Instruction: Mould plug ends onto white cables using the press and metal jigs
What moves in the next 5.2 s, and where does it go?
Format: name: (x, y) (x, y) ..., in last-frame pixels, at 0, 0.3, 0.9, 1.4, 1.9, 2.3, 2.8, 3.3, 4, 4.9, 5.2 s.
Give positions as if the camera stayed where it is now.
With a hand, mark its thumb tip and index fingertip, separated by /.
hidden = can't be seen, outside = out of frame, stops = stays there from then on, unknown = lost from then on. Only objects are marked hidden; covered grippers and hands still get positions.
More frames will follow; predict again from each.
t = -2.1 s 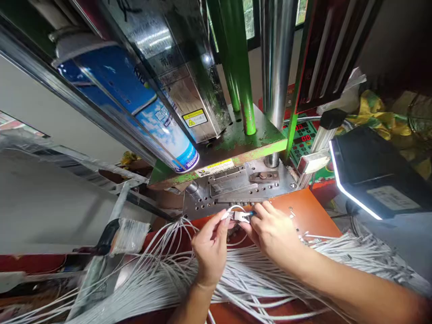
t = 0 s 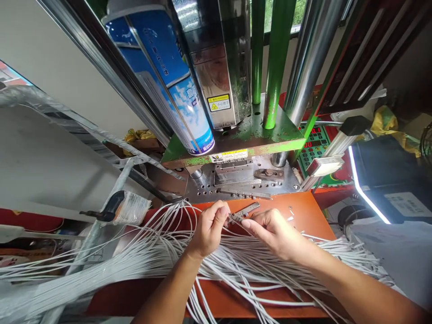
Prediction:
blue-handled cutting pliers: (242, 221) (246, 213) (249, 227) (249, 212) (247, 212) (248, 211) (252, 209) (251, 209) (282, 307) (291, 254) (285, 256)
single white cable with plug: (226, 216) (230, 211) (229, 221) (232, 209) (229, 207) (231, 207) (229, 207) (231, 208) (248, 271) (265, 249) (262, 249)
left hand: (225, 209)/(226, 223) (228, 209)/(230, 219) (229, 215)/(224, 230) (228, 209)/(233, 220) (226, 215)/(230, 200) (227, 216)/(232, 200) (220, 212)/(227, 203) (229, 211)/(239, 207) (246, 276)/(236, 287) (262, 246)/(260, 263) (257, 244)/(251, 260)
right hand: (243, 221)/(266, 236) (243, 217)/(256, 232) (242, 233)/(268, 244) (247, 216)/(257, 228) (245, 217)/(256, 226) (246, 215)/(256, 225) (248, 215)/(259, 222) (248, 214)/(261, 222) outside (289, 263)/(299, 278) (284, 263)/(296, 278)

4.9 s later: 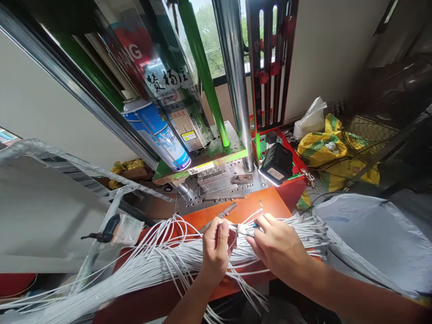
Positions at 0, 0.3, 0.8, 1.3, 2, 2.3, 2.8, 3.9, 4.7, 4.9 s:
blue-handled cutting pliers: (252, 229) (249, 231) (246, 239) (251, 235) (248, 232) (247, 232) (250, 252) (247, 244) (243, 242) (242, 240)
right hand: (251, 235)/(259, 243) (248, 236)/(258, 245) (245, 243)/(267, 263) (249, 240)/(263, 251) (246, 239)/(256, 245) (244, 239)/(254, 247) (247, 239)/(270, 268) (244, 246)/(261, 270) (242, 244)/(251, 269) (241, 243)/(249, 266)

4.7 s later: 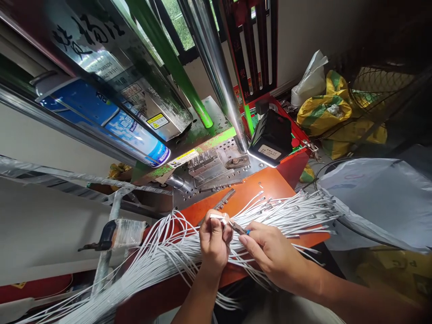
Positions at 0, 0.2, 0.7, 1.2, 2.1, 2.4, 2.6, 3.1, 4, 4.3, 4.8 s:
blue-handled cutting pliers: (243, 231) (242, 230) (244, 227) (252, 235) (247, 218) (249, 212) (308, 158) (417, 211) (262, 223) (266, 214) (264, 218)
single white cable with plug: (221, 219) (221, 219) (221, 218) (231, 215) (228, 208) (226, 212) (207, 227) (236, 218) (240, 224) (240, 223) (244, 226)
left hand: (216, 217)/(222, 230) (216, 217)/(223, 230) (217, 217)/(225, 225) (228, 210)/(229, 233) (226, 209)/(227, 229) (227, 212)/(227, 230) (207, 224)/(208, 249) (234, 222)/(239, 236) (241, 223)/(247, 238) (237, 226)/(238, 244) (242, 227)/(249, 238)
right hand: (241, 235)/(254, 258) (241, 234)/(252, 255) (241, 232)/(252, 248) (246, 229)/(265, 259) (246, 221)/(258, 233) (248, 216)/(260, 222) (303, 174)/(309, 192) (388, 208)/(409, 230) (260, 227)/(276, 239) (261, 219)/(274, 233) (252, 221)/(260, 232)

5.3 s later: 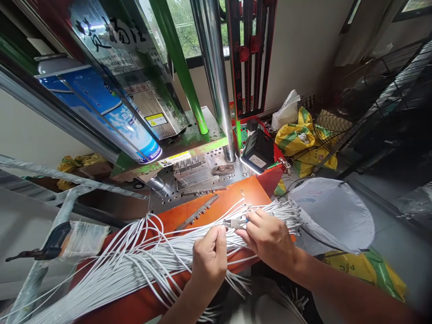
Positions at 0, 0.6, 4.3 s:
blue-handled cutting pliers: (242, 222) (244, 180) (248, 187)
single white cable with plug: (225, 225) (242, 233) hidden
left hand: (223, 231)/(228, 241) (241, 232)/(246, 247) unknown
right hand: (238, 229)/(250, 238) (242, 182)/(249, 185) (267, 243)/(251, 222)

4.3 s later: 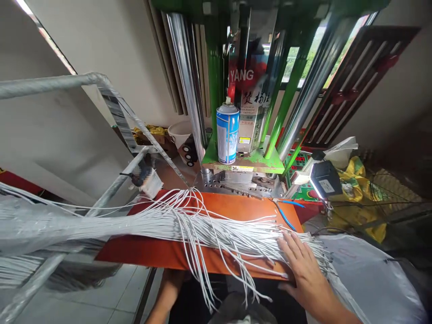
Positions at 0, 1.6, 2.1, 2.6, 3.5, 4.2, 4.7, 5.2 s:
blue-handled cutting pliers: (282, 209) (282, 209) (293, 207) (282, 203) stops
small bunch of white cables: hidden (255, 256) (222, 200) (228, 201) (240, 204) stops
metal jig bar with pegs: (242, 192) (242, 192) (242, 192) (242, 192) (258, 189) (244, 197) stops
right hand: (287, 270)/(280, 240) (265, 248)/(266, 254) (295, 213)/(299, 213) (282, 207)/(286, 208) (269, 194)/(268, 195) (254, 204)/(252, 206) (252, 204)/(251, 207) (253, 204)/(250, 203)

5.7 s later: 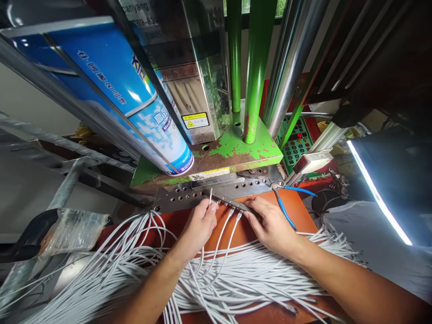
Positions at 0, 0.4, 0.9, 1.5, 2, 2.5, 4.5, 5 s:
metal jig bar with pegs: (231, 204) (230, 206) (229, 204) (230, 204) (227, 206) (227, 209) (226, 213) (226, 213)
left hand: (222, 204)/(220, 214) (226, 207)/(221, 219) (211, 206)/(206, 217) (216, 211)/(214, 220) (217, 213)/(215, 221) (218, 218)/(218, 228) (202, 201)/(207, 209) (189, 202)/(198, 201)
right hand: (246, 212)/(245, 215) (244, 217)/(244, 222) (248, 212)/(245, 214) (247, 215)/(244, 218) (245, 216)/(243, 218) (245, 223)/(242, 222) unknown

